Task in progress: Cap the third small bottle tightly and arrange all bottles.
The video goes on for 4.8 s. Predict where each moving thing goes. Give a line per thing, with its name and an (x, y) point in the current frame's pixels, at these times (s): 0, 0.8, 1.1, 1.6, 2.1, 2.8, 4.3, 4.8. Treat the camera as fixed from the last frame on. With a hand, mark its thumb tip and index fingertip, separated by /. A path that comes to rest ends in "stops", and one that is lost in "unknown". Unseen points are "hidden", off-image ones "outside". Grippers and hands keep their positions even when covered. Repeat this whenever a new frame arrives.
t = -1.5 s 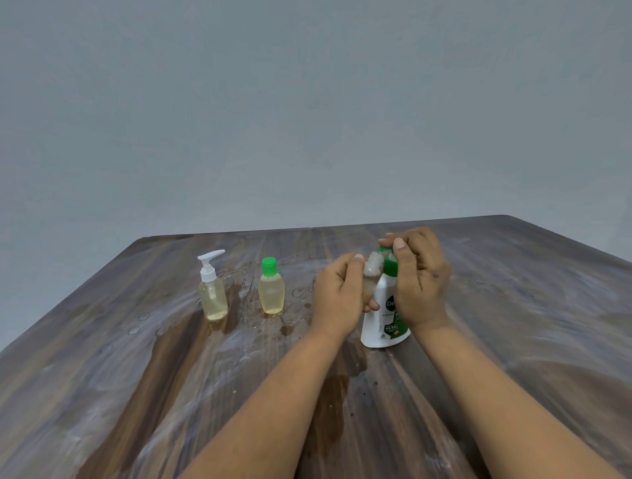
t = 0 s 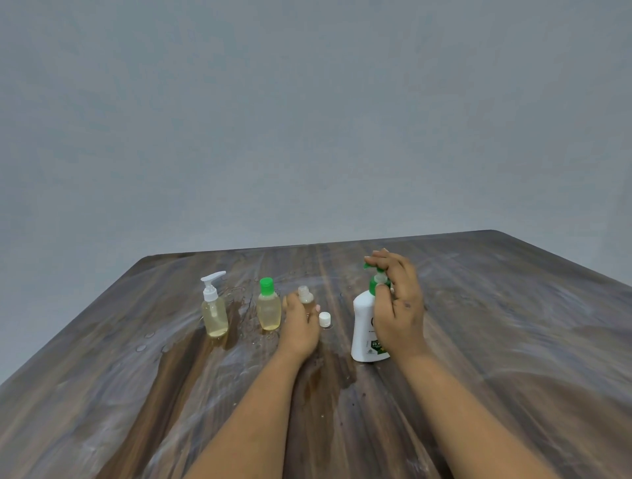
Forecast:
large white Dettol pump bottle: (368, 322) (379, 319) (384, 300) (385, 282) stops
small white bottle cap: (325, 319) (325, 319) (325, 319) (325, 318) (325, 316) (306, 285) stops
left hand: (314, 306)/(307, 302) (376, 338)/(355, 299) (376, 320)/(368, 289) (365, 296)/(358, 272) (315, 312)/(293, 284) (313, 308)/(307, 298) stops
right hand: (387, 284)/(366, 261) (378, 339)/(384, 292) (386, 320)/(389, 283) (392, 263)/(422, 245) (325, 319)/(322, 316) (311, 285)/(298, 277) (303, 285)/(306, 281) (304, 285)/(303, 282)

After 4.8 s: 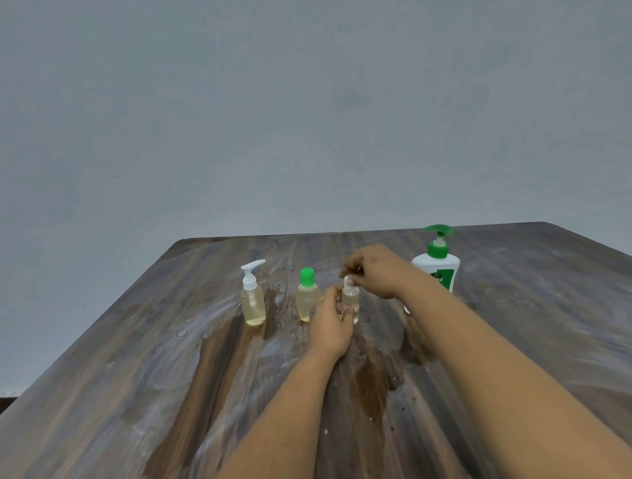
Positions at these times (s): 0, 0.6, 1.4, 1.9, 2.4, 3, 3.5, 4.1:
small clear bottle with red label: (352, 303) (351, 302) (349, 303) (342, 301) (330, 299) (322, 278) (316, 262) (318, 263)
small white bottle cap: (350, 281) (350, 278) (349, 280) (343, 279) (329, 278) (321, 259) (315, 245) (317, 247)
small bottle with white pump: (253, 301) (253, 301) (253, 301) (253, 299) (286, 299) (283, 278) (281, 261) (280, 262)
small bottle with green cap: (307, 298) (307, 298) (307, 298) (307, 298) (308, 298) (303, 276) (298, 259) (299, 260)
left hand: (354, 304)/(348, 291) (351, 305)/(345, 284) (349, 308)/(344, 290) (268, 318)/(238, 288) (308, 324)/(293, 293) (301, 296)/(291, 271) (299, 278)/(289, 259) (297, 278)/(289, 256)
right hand: (347, 278)/(345, 274) (335, 279)/(361, 281) (337, 287)/(345, 265) (333, 310)/(340, 290) (319, 312)/(324, 285) (310, 288)/(315, 266) (305, 271)/(314, 248) (303, 273)/(312, 253)

